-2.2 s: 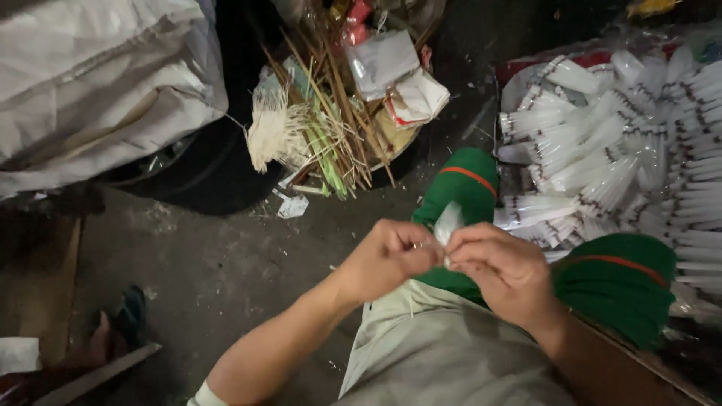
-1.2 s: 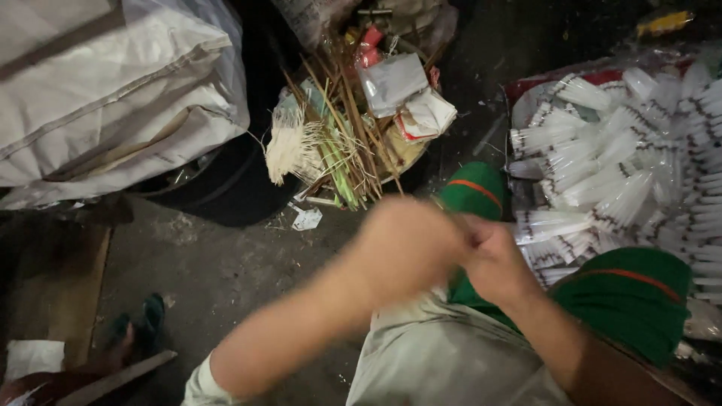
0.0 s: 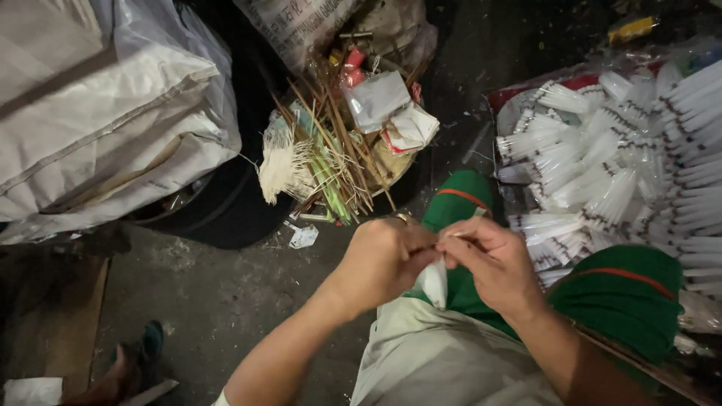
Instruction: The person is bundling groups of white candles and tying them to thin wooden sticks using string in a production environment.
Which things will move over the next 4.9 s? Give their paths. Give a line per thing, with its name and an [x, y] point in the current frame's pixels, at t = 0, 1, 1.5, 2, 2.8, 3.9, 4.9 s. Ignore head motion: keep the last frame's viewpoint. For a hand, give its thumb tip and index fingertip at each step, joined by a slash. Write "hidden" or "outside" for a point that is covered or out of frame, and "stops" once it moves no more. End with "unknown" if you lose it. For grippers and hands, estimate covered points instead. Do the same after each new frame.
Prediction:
bagged bundle of white candles: [433, 280] [441, 272] [424, 264] [443, 287] [447, 292] [452, 287] [457, 250]
short white string: [440, 247] [455, 254] [429, 227] [454, 257] [465, 244] [472, 244] [471, 251]
left hand: [442, 257]/[439, 250] [448, 260]/[451, 249] [419, 224]/[413, 235] [451, 263]/[442, 276] [463, 249]/[450, 270] [472, 249]/[473, 245] [472, 255]/[474, 251]
right hand: [445, 238]/[444, 240] [464, 249]/[456, 257] [440, 285]/[439, 279] [470, 273]/[454, 274] [460, 277]/[465, 273] [476, 265]/[471, 264] [484, 260]/[477, 255]

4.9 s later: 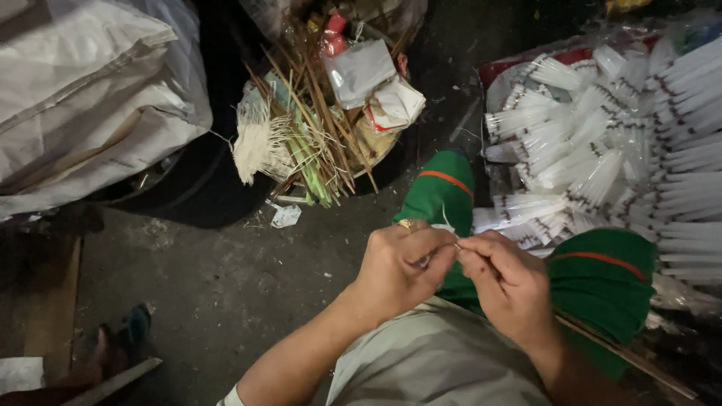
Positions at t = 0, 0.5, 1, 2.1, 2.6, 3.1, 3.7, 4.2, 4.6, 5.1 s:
bagged bundle of white candles: [440, 239] [445, 238] [431, 251] hidden hidden hidden hidden hidden hidden hidden
short white string: [455, 240] [456, 248] [442, 262] hidden hidden hidden hidden hidden hidden hidden
thin wooden stick: [592, 336] [592, 336] [592, 336] hidden hidden [534, 286] [615, 282] [563, 282] [553, 314] [535, 324]
bunch of white candles: hidden hidden hidden hidden hidden hidden hidden [651, 245] [601, 235] [527, 220]
left hand: [456, 245]/[458, 241] [452, 251]/[449, 253] [418, 226]/[414, 223] [551, 239]/[542, 247] unknown
right hand: [468, 248]/[461, 243] [466, 245]/[457, 261] [449, 272]/[455, 279] [477, 195]/[470, 188] [411, 197]/[398, 193] [582, 331]/[571, 308] [571, 274]/[591, 270] outside unknown

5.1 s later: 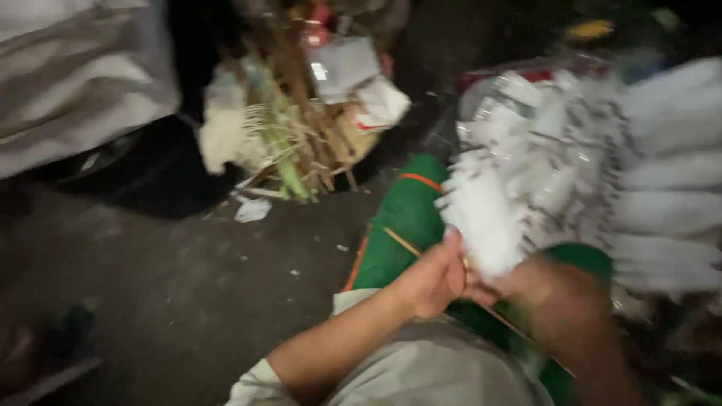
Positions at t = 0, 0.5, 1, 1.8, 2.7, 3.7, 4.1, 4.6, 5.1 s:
thin wooden stick: [491, 310] [463, 286] [437, 264] stops
bunch of white candles: [485, 220] [400, 252] [406, 259] [409, 271] [416, 276] [484, 213] [505, 206] [504, 235] [500, 268]
clear plastic bag: [344, 68] [344, 68] [344, 68] [344, 68] [344, 68] [344, 68] [345, 64] [331, 69] [324, 69]
left hand: [452, 232]/[497, 256] [420, 302]/[405, 290] [415, 299]/[405, 254] [417, 304]/[404, 291] [425, 307]/[415, 298] [369, 120]/[360, 106] [315, 96]/[320, 83] [291, 75]/[292, 81] [307, 96]/[322, 91]
right hand: [514, 294]/[504, 286] [434, 268]/[447, 220] [446, 267]/[454, 237] [433, 278]/[450, 258] [419, 268]/[409, 241] [491, 193]/[467, 178] [524, 201]/[492, 181] [521, 223]/[491, 198] [526, 251]/[489, 217]

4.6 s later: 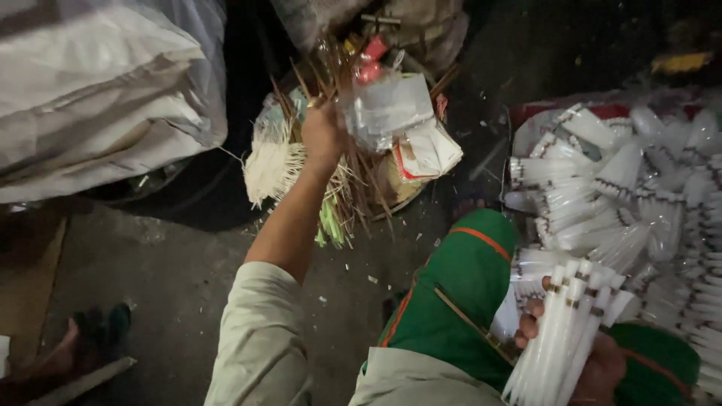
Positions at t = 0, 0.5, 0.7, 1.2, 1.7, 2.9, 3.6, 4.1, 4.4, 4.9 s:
bunch of white candles: [564, 336] [556, 379] [559, 383] [530, 364] [512, 346] [541, 397] [491, 401] outside [468, 305] [485, 295]
clear plastic bag: [378, 107] [373, 128] [461, 238] [491, 336] [487, 368] [499, 258] [498, 270] [509, 299] [495, 291] [535, 316]
left hand: [337, 112]/[337, 118] [352, 155]/[368, 149] [424, 257]/[428, 275] [459, 354]/[429, 358] [504, 392]/[483, 340] [439, 276]/[478, 251] [463, 351]/[514, 307] [473, 340]/[513, 324] [462, 324]/[469, 313] [498, 328]/[509, 261]
right hand: [586, 329]/[550, 286] [592, 370]/[546, 312] [608, 378]/[572, 312] [567, 343]/[522, 322] [527, 326]/[502, 309] [574, 375]/[510, 323] [494, 339]/[487, 310] [510, 370]/[495, 335] [499, 317]/[498, 298] [606, 343]/[658, 291]

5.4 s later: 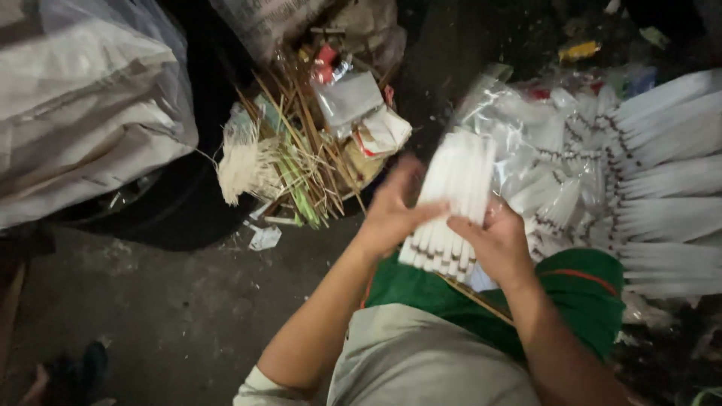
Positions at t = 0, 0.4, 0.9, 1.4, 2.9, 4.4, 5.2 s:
bunch of white candles: [453, 203] [447, 204] [438, 225] [452, 231] [421, 257] [423, 251] [433, 235]
clear plastic bag: [468, 164] [451, 176] [447, 216] [459, 220] [418, 260] [421, 253] [429, 236]
short white string: hidden hidden hidden hidden hidden [314, 121] [379, 205]
left hand: [445, 207]/[429, 168] [445, 241]/[436, 225] [451, 250]/[443, 233] [468, 207]/[470, 196] [403, 289]/[375, 303] [403, 283]/[396, 300] [412, 240]/[415, 262]
right hand: [452, 222]/[463, 195] [435, 259]/[436, 237] [453, 246]/[442, 236] [462, 216]/[465, 186] [378, 217]/[377, 205] [315, 125]/[313, 123] [442, 292]/[442, 296]

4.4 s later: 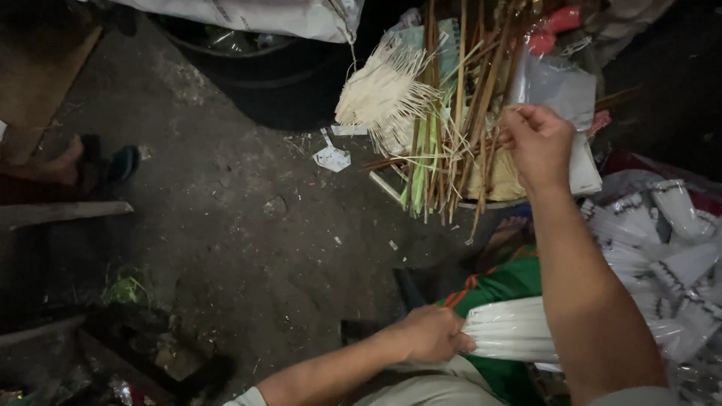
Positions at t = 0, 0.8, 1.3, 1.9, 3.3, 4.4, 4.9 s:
bunch of white candles: [517, 329] [565, 351] [537, 361] [515, 353] [571, 390] outside outside
clear plastic bag: [513, 329] [559, 348] [529, 361] [509, 352] [566, 389] outside outside
short white string: [508, 109] [520, 266] [528, 379] hidden outside outside outside
left hand: [475, 344]/[451, 348] [535, 335]/[521, 358] [492, 369]/[479, 368] [478, 344]/[462, 340] [512, 383]/[515, 389] outside outside
right hand: [505, 114]/[504, 110] outside/[520, 404] [546, 370]/[541, 367] [468, 294]/[465, 284] outside [556, 405]/outside outside

